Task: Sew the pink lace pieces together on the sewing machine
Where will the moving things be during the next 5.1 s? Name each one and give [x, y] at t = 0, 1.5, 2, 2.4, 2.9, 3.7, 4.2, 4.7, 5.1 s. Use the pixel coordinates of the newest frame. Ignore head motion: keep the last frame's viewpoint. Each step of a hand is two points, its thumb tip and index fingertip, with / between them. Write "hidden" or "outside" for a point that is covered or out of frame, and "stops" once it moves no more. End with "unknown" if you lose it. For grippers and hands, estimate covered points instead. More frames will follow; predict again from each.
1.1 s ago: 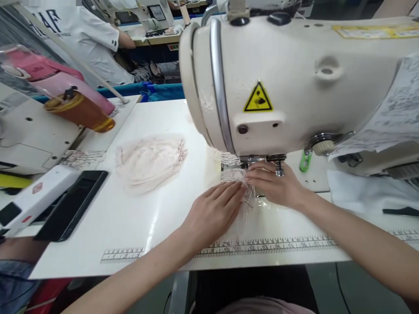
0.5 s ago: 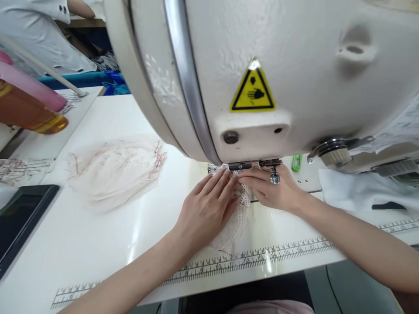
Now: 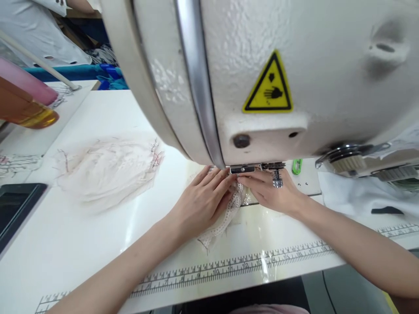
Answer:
pale pink lace piece: [224, 209] [226, 190] [231, 190] [229, 189] [229, 188] [227, 184] [223, 182] [222, 181] [222, 178]
left hand: [232, 194]/[237, 175] [213, 204]/[219, 193] [219, 193]/[236, 184] [215, 197]/[236, 180] [218, 195]/[236, 177] [225, 195]/[238, 179] [214, 193]/[231, 181] [220, 195]/[229, 178] [227, 196]/[230, 178]
right hand: [254, 182]/[237, 180] [246, 187]/[239, 191] [247, 186]/[238, 191] [248, 185]/[238, 191] [247, 184]/[241, 190] [248, 182]/[242, 185] [241, 187]/[230, 191] [246, 188]/[234, 192] [246, 185]/[237, 188]

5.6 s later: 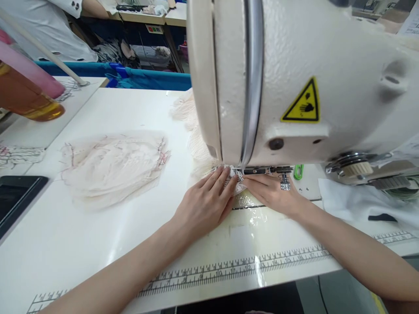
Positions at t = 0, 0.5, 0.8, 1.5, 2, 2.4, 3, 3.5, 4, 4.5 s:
pale pink lace piece: [226, 176] [220, 169] [222, 170] [224, 181] [227, 186] [226, 189] [228, 191] [234, 192] [235, 193] [228, 179]
left hand: [236, 196]/[237, 178] [233, 192]/[239, 182] [230, 191]/[237, 186] [221, 194]/[223, 200] [230, 204]/[241, 183] [225, 204]/[238, 182] [229, 203]/[239, 181] [234, 205]/[242, 181] [237, 203]/[244, 181] [231, 197]/[236, 189]
right hand: [252, 182]/[246, 185] [251, 181]/[245, 182] [251, 185]/[239, 188] [238, 201]/[236, 199] [240, 205]/[234, 210] [234, 208]/[232, 213] [243, 199]/[238, 207] [253, 190]/[247, 198] [254, 187]/[249, 190] [248, 192]/[242, 198]

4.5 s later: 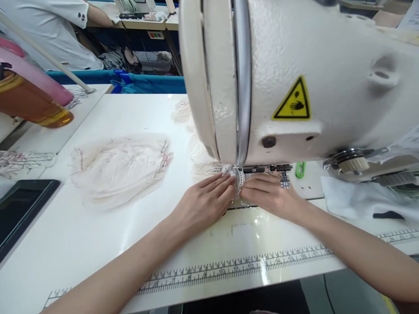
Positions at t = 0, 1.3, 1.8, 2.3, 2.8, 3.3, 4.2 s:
pale pink lace piece: [229, 179] [215, 166] [210, 160] stops
left hand: [233, 197]/[238, 188] [227, 190]/[237, 176] [232, 189]/[239, 176] [228, 190]/[237, 175] [232, 189]/[237, 175] [234, 188]/[236, 171] [145, 169]/[147, 171]
right hand: [249, 191]/[243, 197] [248, 181]/[236, 180] [249, 178]/[240, 176] [245, 186]/[240, 178] [244, 188]/[237, 178] [242, 188]/[236, 175] [252, 189]/[251, 188]

